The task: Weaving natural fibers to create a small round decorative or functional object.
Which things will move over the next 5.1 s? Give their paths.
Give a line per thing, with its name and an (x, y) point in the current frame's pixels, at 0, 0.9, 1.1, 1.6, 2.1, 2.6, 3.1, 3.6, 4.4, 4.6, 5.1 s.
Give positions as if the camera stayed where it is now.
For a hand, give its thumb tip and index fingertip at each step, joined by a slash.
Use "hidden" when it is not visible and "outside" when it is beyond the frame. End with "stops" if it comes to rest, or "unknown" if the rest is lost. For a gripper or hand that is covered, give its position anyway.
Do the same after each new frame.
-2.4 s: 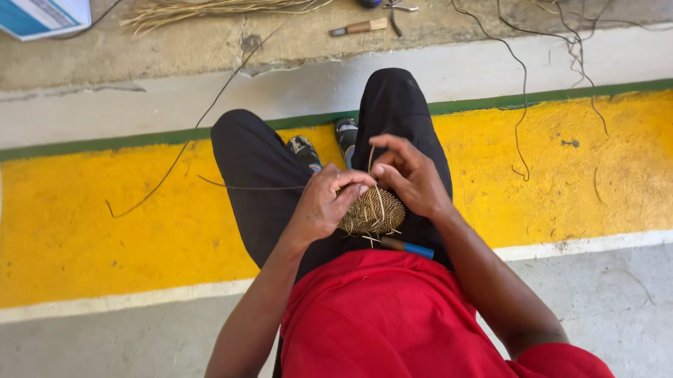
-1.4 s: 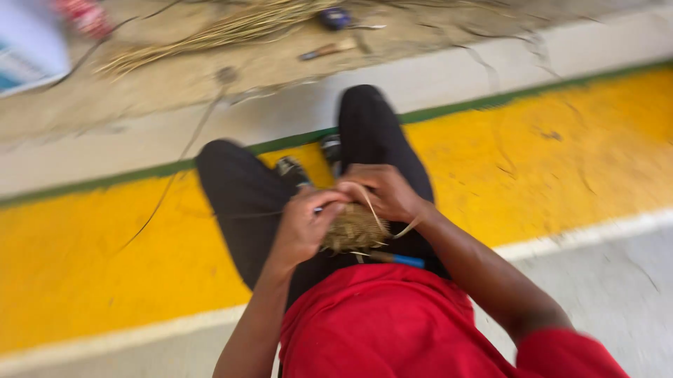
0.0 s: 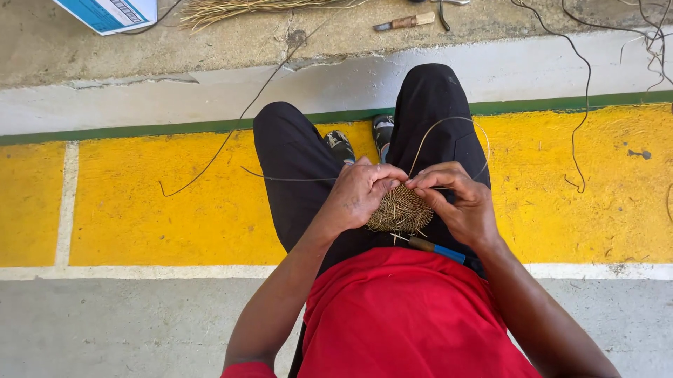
pale fiber weaving strand: (454, 119) (443, 232) (427, 240) (437, 154) (396, 124) (469, 86) (443, 119) (447, 129) (435, 228) (423, 235) (416, 244)
left hand: (400, 180)/(406, 176) (398, 188)/(409, 182) (399, 190)/(408, 183) (395, 180)/(406, 175) (394, 178)/(404, 172) (389, 171)/(396, 168) (393, 176)/(400, 170) (393, 177)/(401, 172) (393, 184)/(405, 177) (392, 186)/(404, 177) (388, 187)/(405, 180)
right hand: (418, 193)/(420, 187) (412, 172)/(403, 170) (406, 163)/(401, 163) (409, 157)/(405, 157) (393, 13)/(393, 22) (563, 95)/(553, 85) (413, 193)/(414, 183) (408, 191)/(409, 183) (404, 171)/(396, 163) (400, 178)/(392, 171) (404, 154)/(398, 155)

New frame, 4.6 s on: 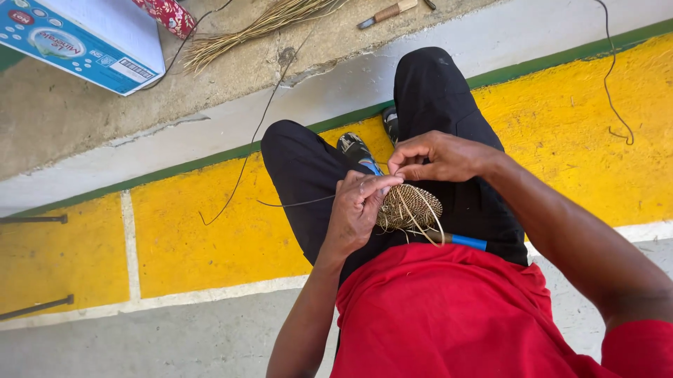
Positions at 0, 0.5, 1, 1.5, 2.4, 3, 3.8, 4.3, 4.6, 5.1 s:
pale fiber weaving strand: (435, 229) (431, 239) (382, 130) (387, 153) (390, 106) (406, 118) (415, 212) (398, 206) (389, 158) (455, 139)
left hand: (390, 189)/(400, 177) (386, 190)/(400, 181) (385, 189)/(396, 180) (394, 187)/(403, 179) (385, 181)/(393, 172) (388, 180)/(395, 171) (388, 192)/(398, 182) (388, 191)/(398, 184) (388, 192)/(398, 187) (397, 208)/(399, 180)
right hand: (400, 177)/(392, 172) (398, 153)/(394, 155) (396, 104)/(391, 105) (369, 99)/(389, 114) (413, 184)/(414, 166) (409, 178)/(410, 173) (408, 156)/(405, 155) (396, 161)/(398, 164) (377, 108)/(391, 117) (415, 214)/(408, 197)

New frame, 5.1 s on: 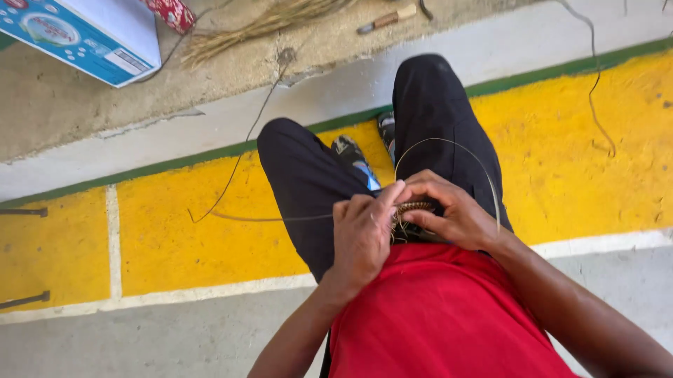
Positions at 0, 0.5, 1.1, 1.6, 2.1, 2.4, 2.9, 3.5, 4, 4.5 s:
small round woven fiber disc: (405, 210) (390, 235) (392, 234) (396, 237) (393, 242) (384, 238) (396, 207) (407, 207) (399, 206) (397, 206)
pale fiber weaving strand: (452, 143) (457, 211) (427, 168) (427, 168) (427, 168) (427, 168) (418, 129) (427, 107) (396, 115) (412, 137)
left hand: (391, 209)/(395, 181) (355, 264)/(351, 253) (365, 237)/(357, 230) (376, 251)/(360, 246) (380, 258)/(361, 253) (384, 245)/(356, 251) (385, 194)/(389, 187) (395, 182)/(392, 181) (388, 177)/(399, 170) (385, 180)/(398, 170)
right hand: (408, 215)/(402, 199) (428, 251)/(414, 246) (436, 232)/(418, 229) (434, 227)/(424, 225) (438, 243)/(422, 244) (430, 234)/(413, 230) (414, 192)/(417, 179) (410, 156)/(413, 170) (450, 189)/(455, 177) (409, 190)/(408, 183)

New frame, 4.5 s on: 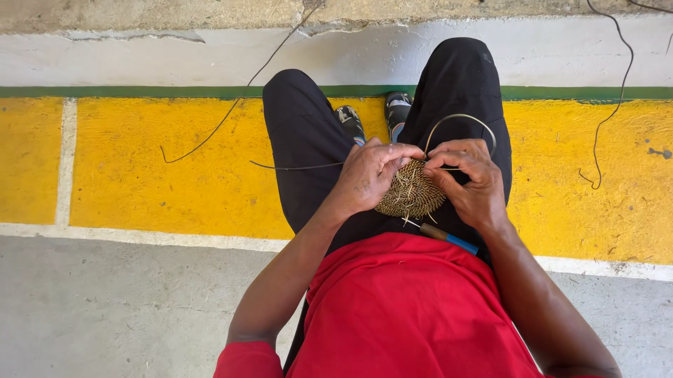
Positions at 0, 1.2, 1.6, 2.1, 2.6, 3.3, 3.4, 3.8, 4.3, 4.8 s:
pale fiber weaving strand: (463, 116) (464, 120) (446, 161) (433, 131) (434, 126) (481, 102) (483, 86) (449, 112) (450, 114) (439, 120)
left hand: (405, 159)/(421, 151) (406, 160)/(422, 153) (404, 160)/(418, 154) (409, 162)/(421, 156) (408, 164)/(422, 159) (402, 155)/(408, 150) (402, 157)/(408, 151) (400, 157)/(407, 150) (402, 156)/(408, 151) (390, 159)/(406, 153)
right hand: (427, 175)/(429, 167) (424, 172)/(426, 165) (429, 172)/(427, 159) (443, 99)/(440, 99) (423, 113)/(429, 123) (506, 88)/(489, 85) (465, 159)/(462, 144) (425, 164)/(427, 159) (427, 158)/(430, 154) (416, 171)/(416, 162)

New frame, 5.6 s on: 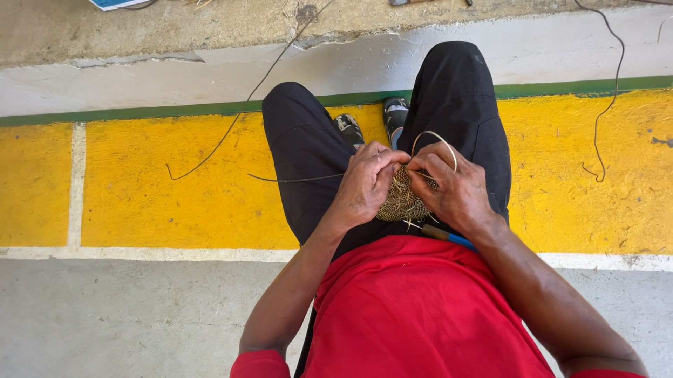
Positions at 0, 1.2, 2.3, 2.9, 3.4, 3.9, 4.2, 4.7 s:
small round woven fiber disc: (405, 193) (422, 203) (415, 198) (417, 196) (406, 184) (398, 175) (402, 171) (407, 170)
awl with blue and brown handle: (448, 236) (448, 236) (448, 236) (448, 236) (448, 236) (454, 218) (425, 208) (424, 218)
pale fiber weaving strand: (434, 134) (456, 211) (471, 132) (484, 144) (457, 116) (452, 112) stops
left hand: (395, 166)/(406, 157) (401, 198)/(417, 183) (404, 177)/(415, 169) (405, 177)/(413, 168) (394, 165)/(386, 146) (392, 173)/(378, 166) (395, 177)/(387, 172) (397, 176)/(393, 172)
right hand: (410, 173)/(413, 166) (416, 189)/(408, 183) (420, 162)/(427, 161) (414, 139)/(427, 147) (419, 158)/(432, 159) (443, 221)/(442, 193) (413, 208)/(411, 180) (429, 198)/(407, 182)

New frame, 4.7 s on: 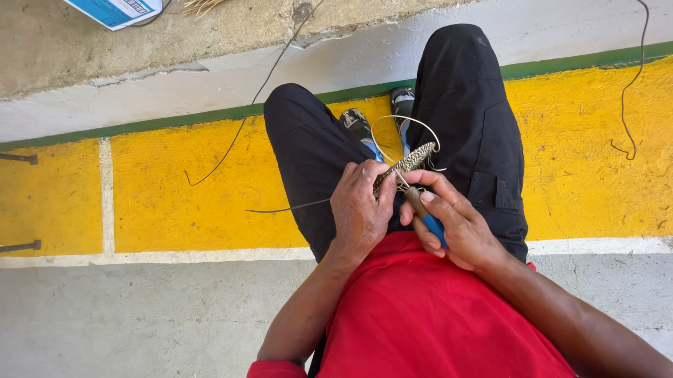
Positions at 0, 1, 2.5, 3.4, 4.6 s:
small round woven fiber disc: (403, 167) (406, 160) (414, 166) (416, 173) (413, 198)
awl with blue and brown handle: (424, 214) (427, 197) (435, 200) (435, 198) (458, 233)
pale fiber weaving strand: (408, 118) (408, 118) (408, 118) (408, 118) (424, 150)
left hand: (393, 174)/(388, 171) (397, 170)/(389, 167) (403, 179)/(389, 173) (406, 185)/(388, 179) (406, 197)/(409, 188)
right hand: (427, 194)/(405, 179) (417, 197)/(405, 168) (420, 202)/(410, 177) (426, 201)/(412, 185) (429, 155)/(432, 178)

